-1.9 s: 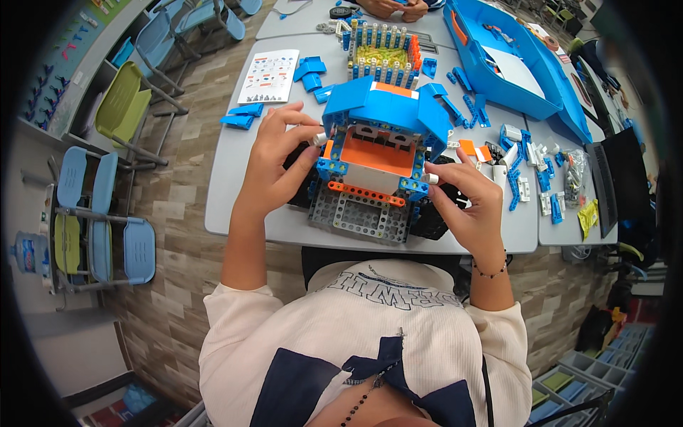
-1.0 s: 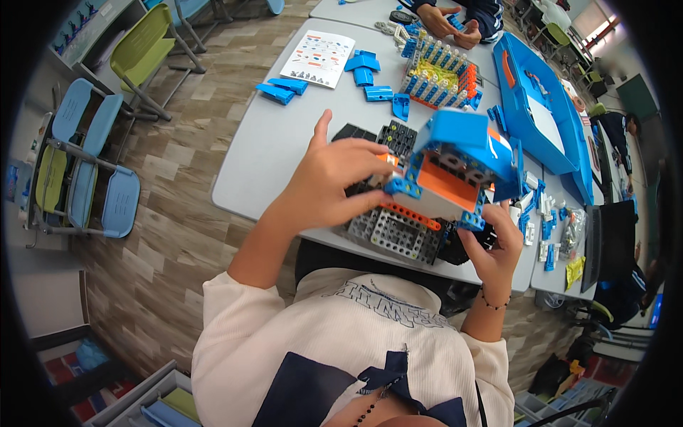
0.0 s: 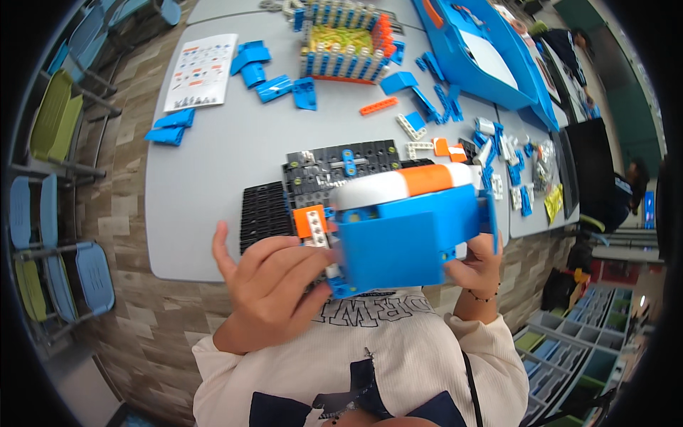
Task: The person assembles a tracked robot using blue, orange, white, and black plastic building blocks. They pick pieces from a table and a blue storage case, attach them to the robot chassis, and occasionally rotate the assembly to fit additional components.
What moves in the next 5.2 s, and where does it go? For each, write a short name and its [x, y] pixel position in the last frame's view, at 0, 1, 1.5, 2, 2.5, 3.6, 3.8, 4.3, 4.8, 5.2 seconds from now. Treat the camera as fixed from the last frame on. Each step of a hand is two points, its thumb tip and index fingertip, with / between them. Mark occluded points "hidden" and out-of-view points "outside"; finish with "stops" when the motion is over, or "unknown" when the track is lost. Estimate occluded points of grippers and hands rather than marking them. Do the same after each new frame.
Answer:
white bent beam: [460, 251] [402, 221] [472, 212] [425, 37] hidden [414, 70] [424, 80] [555, 149] [536, 148] [526, 137]
white bent beam: [317, 230] [235, 298] [199, 213] [242, 132] [250, 138] hidden hidden hidden hidden hidden
yellow-green connector pin: hidden hidden hidden hidden hidden [339, 59] [333, 50] [531, 173] [548, 159] [517, 126]
left hand: [324, 284]/[323, 261] [273, 282]/[248, 257] [202, 227]/[198, 206] [236, 136]/[241, 126] [244, 144]/[249, 135] [355, 85]/[336, 30] [349, 82]/[343, 33] [505, 196]/[576, 74] [527, 168]/[587, 94] [496, 139]/[533, 103]
right hand: [429, 255]/[436, 244] [403, 267]/[410, 244] [475, 224]/[477, 204] [428, 37]/[421, 39] [354, 39]/[347, 35] [354, 78]/[360, 41] [397, 93]/[385, 45] [510, 169]/[601, 143] [483, 168]/[571, 201] [481, 162]/[544, 171]

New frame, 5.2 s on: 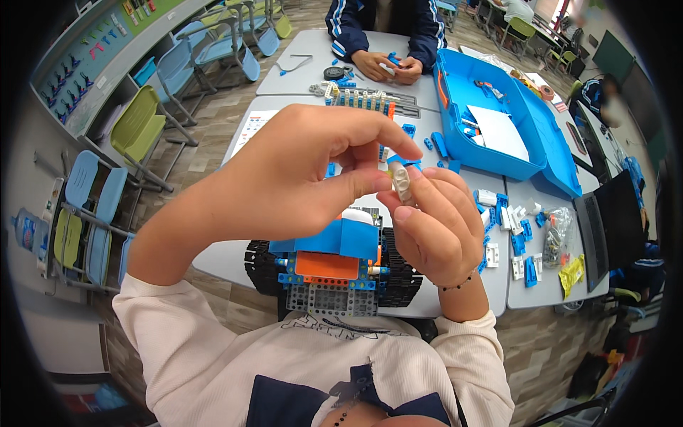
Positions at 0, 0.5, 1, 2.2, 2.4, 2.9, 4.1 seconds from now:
white bent beam: [400, 181] [389, 165] [385, 162] [456, 154] [463, 153] [472, 158] [377, 173]
yellow-green connector pin: [388, 175] hidden hidden [452, 143] [461, 144] [476, 151] [363, 178]
left hand: [370, 185]/[404, 156] [364, 161]/[396, 146] [365, 164]/[380, 148] [433, 149]/[433, 133] [448, 152]/[450, 135] [446, 155]/[461, 146] [352, 196]/[354, 112]
right hand: [376, 204]/[398, 200] [377, 193]/[393, 185] [374, 194]/[388, 188] [431, 168]/[463, 138] [435, 168]/[468, 135] [447, 179]/[478, 144] [397, 217]/[417, 210]

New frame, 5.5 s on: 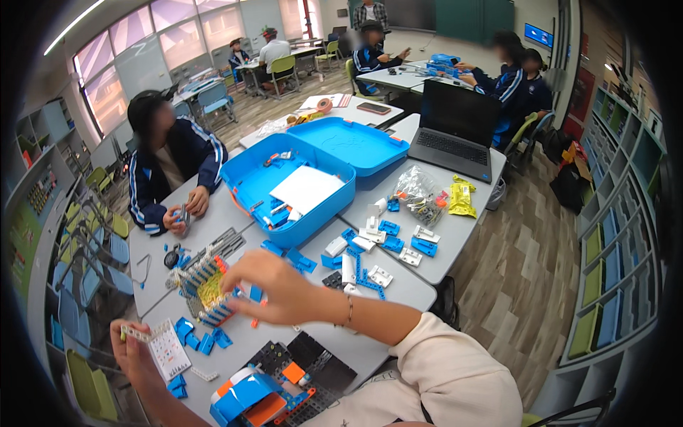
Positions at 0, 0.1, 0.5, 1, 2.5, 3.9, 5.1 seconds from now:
white bent beam: [136, 334] [136, 330] [151, 325] [153, 320] [158, 323] [168, 329] [179, 347]
yellow-green connector pin: [124, 335] [122, 334] [136, 329] [137, 313] [143, 314] [153, 318] [180, 342]
left hand: [130, 333]/[129, 323] [128, 331]/[127, 320] [142, 329]/[141, 313] [149, 321]/[143, 301] [158, 326]/[140, 298] [168, 328]/[152, 302] [198, 361]/[188, 344]
right hand: [232, 305]/[231, 291] [229, 284]/[231, 274] [225, 249]/[226, 245] [223, 260]/[222, 261] [217, 270]/[213, 269] [222, 278]/[216, 274] [195, 347]/[202, 345]

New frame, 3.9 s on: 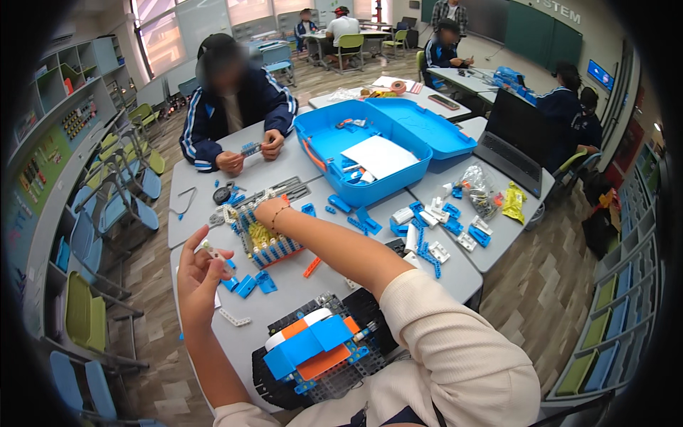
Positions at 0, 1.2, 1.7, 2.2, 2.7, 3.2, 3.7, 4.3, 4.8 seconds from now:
white bent beam: [217, 259] [240, 277] [258, 277] [272, 269] [299, 269] [339, 330] [334, 342] stops
yellow-green connector pin: [203, 244] [244, 271] [264, 271] [276, 264] [302, 276] [343, 336] [336, 349] stops
yellow-green connector pin: hidden [257, 279] [266, 282] [282, 278] [304, 282] [348, 334] [347, 341] [345, 348] [346, 349]
left hand: [220, 258]/[205, 227] [262, 296]/[253, 276] [273, 291]/[263, 283] [275, 281]/[286, 269] [288, 278]/[299, 263] [330, 386]/[310, 383] [339, 361]/[330, 355] [337, 363]/[325, 362] [342, 364]/[326, 364]
right hand: [272, 224]/[266, 220] [265, 278]/[273, 278] [269, 285]/[279, 282] [284, 268]/[291, 262] [307, 276]/[298, 267] [350, 328]/[340, 325] [346, 337]/[337, 336] stops

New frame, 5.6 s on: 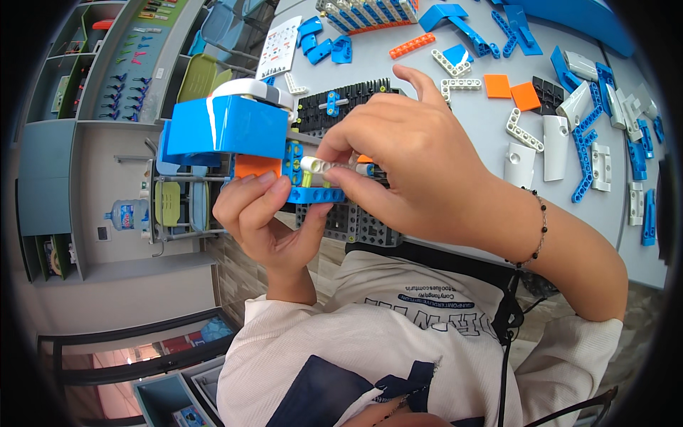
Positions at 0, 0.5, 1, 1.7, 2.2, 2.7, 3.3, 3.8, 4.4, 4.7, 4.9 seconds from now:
blue, orange and white tracked robot: [280, 155] [280, 155] [280, 155] [280, 155] [280, 155] [280, 155] [265, 174] [284, 175] [288, 182] [272, 182] [266, 178]
white bent beam: [320, 167] [323, 178] [311, 191] [315, 203] [323, 233] [343, 214] [333, 211] [325, 206] stops
yellow-green connector pin: [306, 179] [302, 188] [296, 202] [297, 216] [302, 242] [304, 250] [302, 244] [293, 217] hidden hidden hidden
yellow-green connector pin: [326, 183] [320, 190] [312, 204] hidden hidden hidden hidden hidden hidden hidden hidden
left hand: [336, 197]/[287, 187] [329, 202]/[279, 195] [324, 220]/[275, 208] [325, 223]/[274, 218] [306, 219]/[255, 223] [293, 222]/[237, 219] [328, 231]/[266, 220] [337, 224]/[274, 221] [323, 216]/[270, 221] [329, 214]/[275, 218] [329, 215]/[285, 212]
right hand: [338, 170]/[339, 160] [353, 169]/[330, 169] [342, 193]/[317, 185] [326, 200]/[313, 188] [333, 222]/[320, 208] [329, 223]/[317, 210] [366, 206]/[315, 213] [373, 147]/[349, 147] [381, 121]/[370, 106] [355, 161]/[333, 141] [330, 212]/[306, 196]

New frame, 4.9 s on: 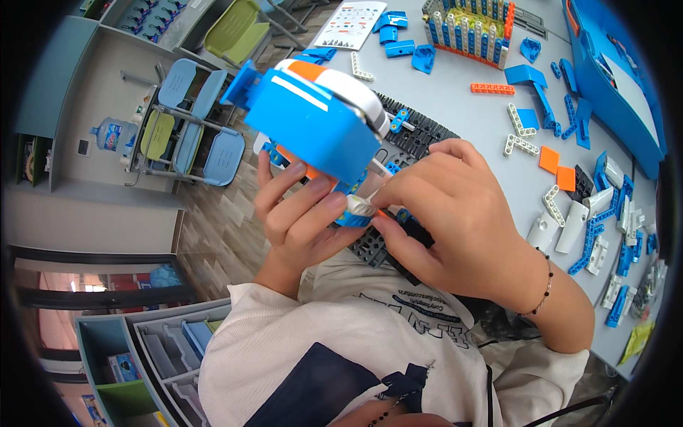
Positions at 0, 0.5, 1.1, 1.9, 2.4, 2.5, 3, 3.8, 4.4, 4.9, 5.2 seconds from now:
blue, orange and white tracked robot: [341, 160] [347, 157] [351, 155] [345, 142] [354, 134] [355, 130] [352, 127] [349, 136] [357, 127] [355, 131] [353, 133]
white bent beam: [363, 205] [382, 190] [389, 186] [416, 193] [421, 179] [421, 177] [419, 179] [416, 176] [420, 171] [442, 168] [415, 170]
yellow-green connector pin: hidden hidden hidden hidden hidden hidden hidden hidden hidden [425, 174] [397, 179]
left hand: [375, 217]/[344, 203] [385, 217]/[363, 197] [383, 216]/[370, 194] [361, 208]/[367, 199] [371, 203]/[375, 192] [371, 202]/[375, 191] [372, 203]/[378, 192] [361, 195]/[380, 188] [377, 182]/[387, 182] [376, 185]/[384, 183] [377, 197]/[375, 182]
right hand: [393, 219]/[383, 198] [387, 201]/[384, 191] [383, 204]/[382, 193] [390, 221]/[390, 192] [400, 221]/[411, 205] [402, 220]/[410, 205] [401, 219]/[405, 208] [420, 208]/[407, 184] [418, 187]/[412, 180] [437, 171]/[442, 168] [416, 179]/[421, 177]

